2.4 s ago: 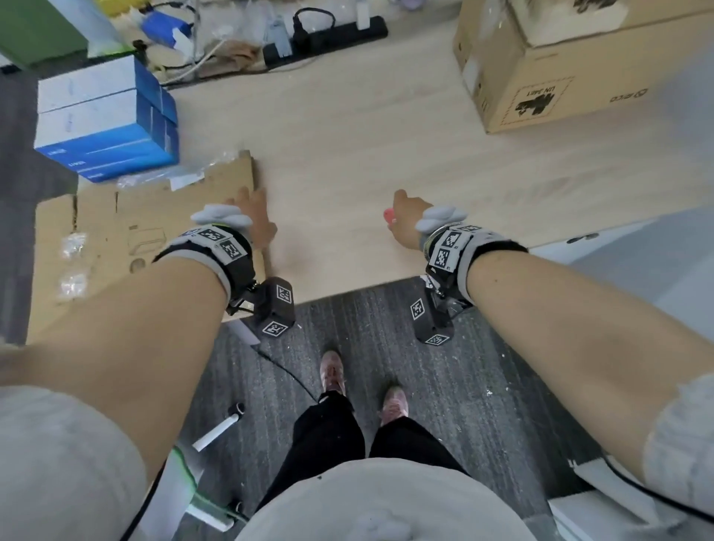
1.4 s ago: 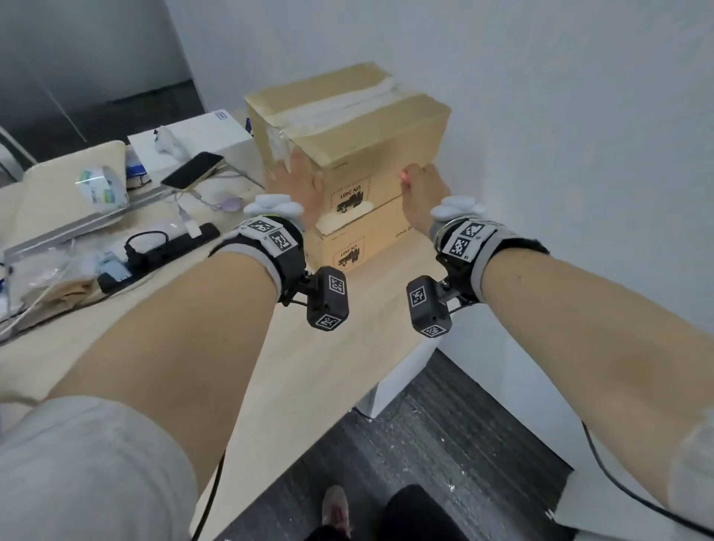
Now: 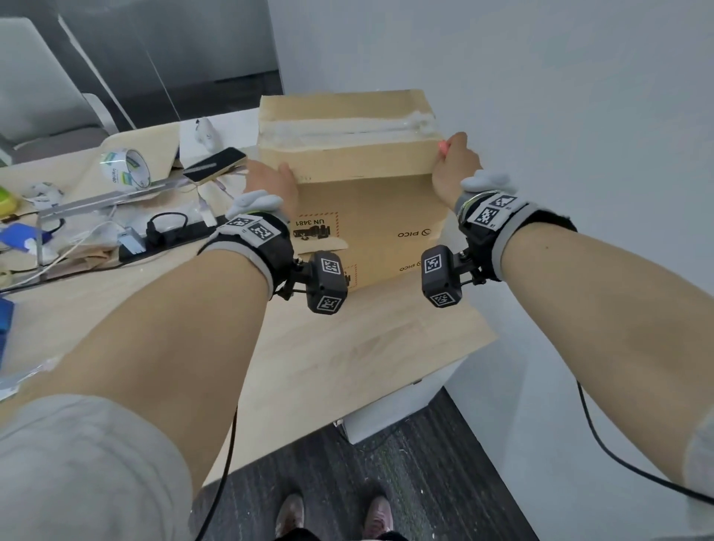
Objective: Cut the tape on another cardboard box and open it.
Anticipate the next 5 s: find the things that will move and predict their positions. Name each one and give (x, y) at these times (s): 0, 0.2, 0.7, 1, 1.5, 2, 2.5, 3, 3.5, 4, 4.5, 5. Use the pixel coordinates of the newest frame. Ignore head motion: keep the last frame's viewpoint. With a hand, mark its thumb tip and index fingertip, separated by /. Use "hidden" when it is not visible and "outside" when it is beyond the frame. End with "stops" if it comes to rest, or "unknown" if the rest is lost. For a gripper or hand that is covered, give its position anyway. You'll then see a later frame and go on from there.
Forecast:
taped brown cardboard box: (351, 167) (345, 173) (189, 208) (100, 267) (158, 338) (172, 343) (175, 336) (157, 358) (142, 359) (163, 341) (184, 336) (183, 326)
small pink box cutter: (443, 147) (438, 150) (305, 189) (215, 252) (243, 347) (253, 340) (232, 349) (180, 375) (165, 351) (189, 315) (212, 283) (182, 258)
right hand: (444, 147)/(449, 152) (443, 152)/(445, 154) (306, 198)/(314, 191) (214, 260)/(227, 253) (244, 357)/(249, 347) (249, 341)/(265, 333) (231, 356)/(237, 345) (179, 380)/(198, 368) (156, 353)/(182, 364) (179, 314)/(190, 303) (212, 285)/(217, 278) (174, 270)/(175, 273)

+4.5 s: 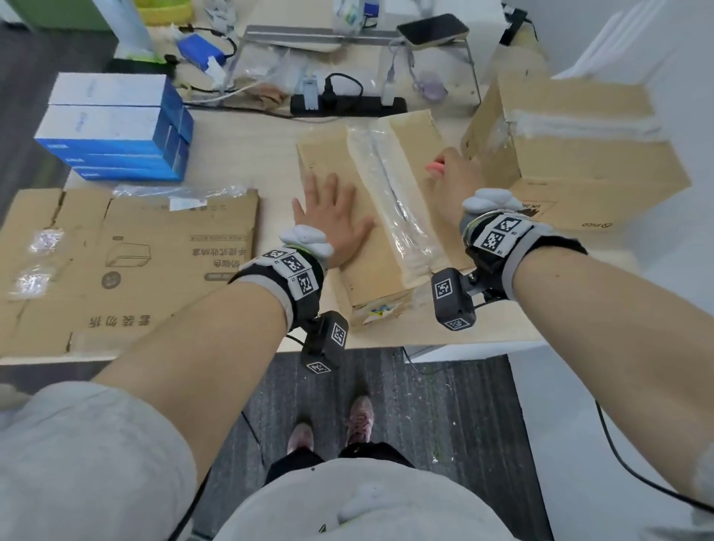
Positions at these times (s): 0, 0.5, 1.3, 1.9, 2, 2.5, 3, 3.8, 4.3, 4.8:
small pink box cutter: (434, 167) (422, 129) (381, 113) (373, 114) (371, 114) (364, 116) (363, 117) (368, 125) (368, 132) (375, 141)
left hand: (370, 216)/(349, 187) (362, 192)/(343, 169) (358, 159)/(351, 135) (357, 154)/(350, 137) (353, 143)/(346, 137) (355, 134)/(348, 123) (355, 135)/(348, 121) (356, 144)/(355, 124) (358, 153)/(355, 128) (359, 156)/(352, 128)
right hand: (437, 170)/(437, 164) (407, 139)/(408, 143) (376, 116)/(375, 112) (367, 115)/(371, 110) (364, 115)/(369, 109) (357, 116)/(362, 111) (358, 118)/(364, 113) (362, 126)/(370, 122) (364, 133)/(372, 127) (372, 143)/(379, 139)

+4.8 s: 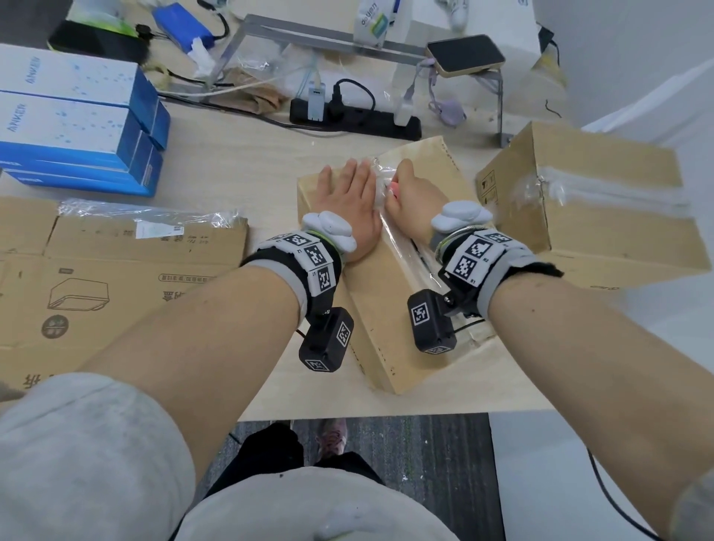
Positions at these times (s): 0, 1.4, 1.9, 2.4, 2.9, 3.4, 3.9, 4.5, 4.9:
small pink box cutter: (394, 187) (390, 164) (382, 164) (386, 174) (387, 181) (394, 194) (399, 202) (413, 200) (404, 167)
left hand: (374, 203)/(368, 167) (378, 204)/(374, 179) (376, 203)/(370, 171) (374, 201)/(371, 176) (375, 199)/(370, 179) (377, 205)/(370, 180) (375, 208)/(369, 179) (375, 207)/(369, 175) (378, 202)/(375, 179)
right hand: (391, 190)/(398, 183) (384, 167)/(389, 160) (375, 166)/(384, 161) (382, 180)/(389, 172) (386, 188)/(394, 180) (392, 199)/(398, 191) (394, 207)/(404, 200) (408, 201)/(417, 196) (395, 166)/(401, 162)

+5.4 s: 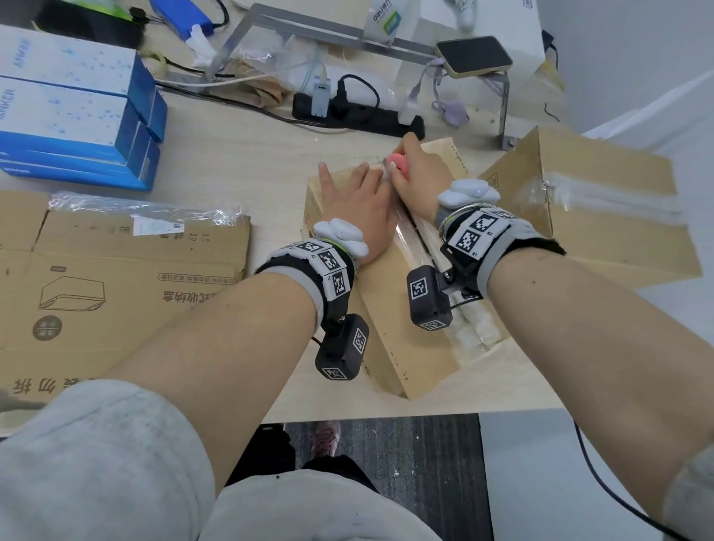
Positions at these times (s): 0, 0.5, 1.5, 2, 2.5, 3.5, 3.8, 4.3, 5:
small pink box cutter: (397, 164) (394, 170) (400, 187) (407, 171) (397, 171) (406, 193) (416, 187) (412, 194) (414, 202)
left hand: (387, 203)/(385, 172) (381, 200)/(384, 174) (383, 197)/(383, 184) (382, 199)/(385, 180) (381, 201)/(386, 171) (391, 223)/(382, 190) (392, 210)/(386, 180) (401, 232)/(389, 197) (412, 251)/(401, 212)
right hand: (392, 164)/(398, 157) (388, 174)/(399, 166) (396, 192)/(409, 186) (400, 170)/(408, 166) (389, 172)/(400, 168) (403, 196)/(413, 191) (414, 192)/(423, 188) (412, 198)/(419, 191) (414, 205)/(425, 200)

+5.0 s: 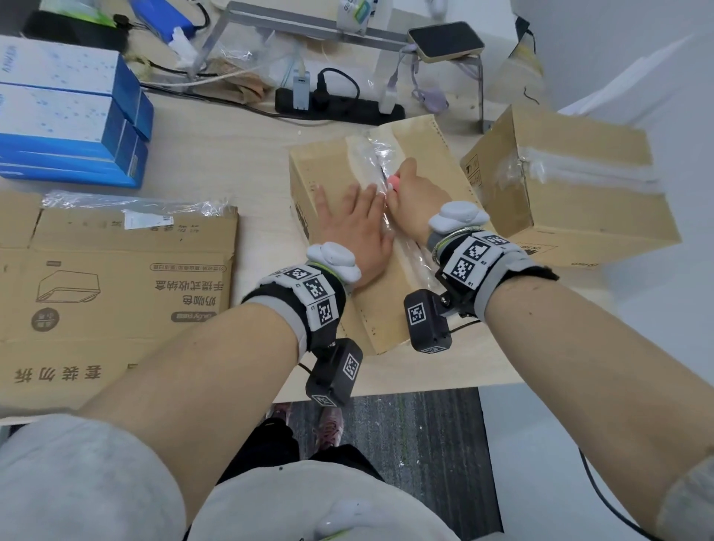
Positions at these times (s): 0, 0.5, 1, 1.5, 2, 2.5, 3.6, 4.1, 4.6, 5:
small pink box cutter: (393, 182) (397, 191) (399, 198) (403, 201) (408, 209) (411, 215) (419, 224) (422, 230) (424, 232) (427, 236)
left hand: (392, 227)/(380, 192) (389, 226)/(376, 194) (401, 238)/(384, 203) (401, 242)/(386, 204) (410, 250)/(390, 209) (419, 259)/(391, 222) (416, 265)/(399, 224) (415, 263)/(398, 224) (423, 273)/(402, 231) (428, 285)/(404, 242)
right hand: (392, 184)/(403, 180) (394, 193)/(405, 190) (397, 201)/(408, 196) (400, 205)/(410, 201) (405, 210)/(415, 208) (406, 218)/(416, 213) (414, 227)/(419, 219) (414, 234)/(420, 227) (417, 234)/(425, 228) (421, 239)/(430, 233)

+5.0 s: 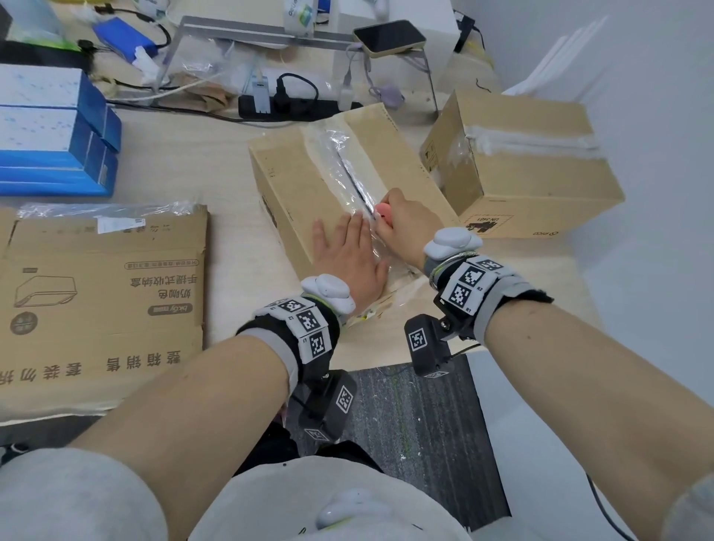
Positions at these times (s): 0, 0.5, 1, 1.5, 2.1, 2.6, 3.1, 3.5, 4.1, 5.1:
taped brown cardboard box: (350, 209) (355, 194) (358, 190) (360, 188) (359, 189) (361, 189) (360, 191) (363, 192) (356, 190) (353, 189)
small pink box cutter: (383, 210) (382, 199) (383, 195) (386, 203) (395, 205) (396, 214) (401, 217) (400, 217) (396, 232) (419, 227)
left hand: (386, 254)/(362, 218) (380, 233)/(359, 197) (378, 235)/(359, 200) (380, 234)/(359, 200) (384, 232)/(375, 202) (385, 241)/(372, 211) (387, 240)/(371, 212) (387, 240)/(371, 212) (385, 242)/(372, 213) (384, 247)/(373, 213)
right hand: (377, 213)/(386, 207) (375, 201)/(383, 195) (379, 200)/(384, 194) (383, 207)/(386, 201) (389, 208)/(392, 203) (389, 218)/(394, 210) (394, 218)/(398, 212) (395, 218)/(400, 211) (392, 233)/(398, 225) (409, 229)/(413, 225)

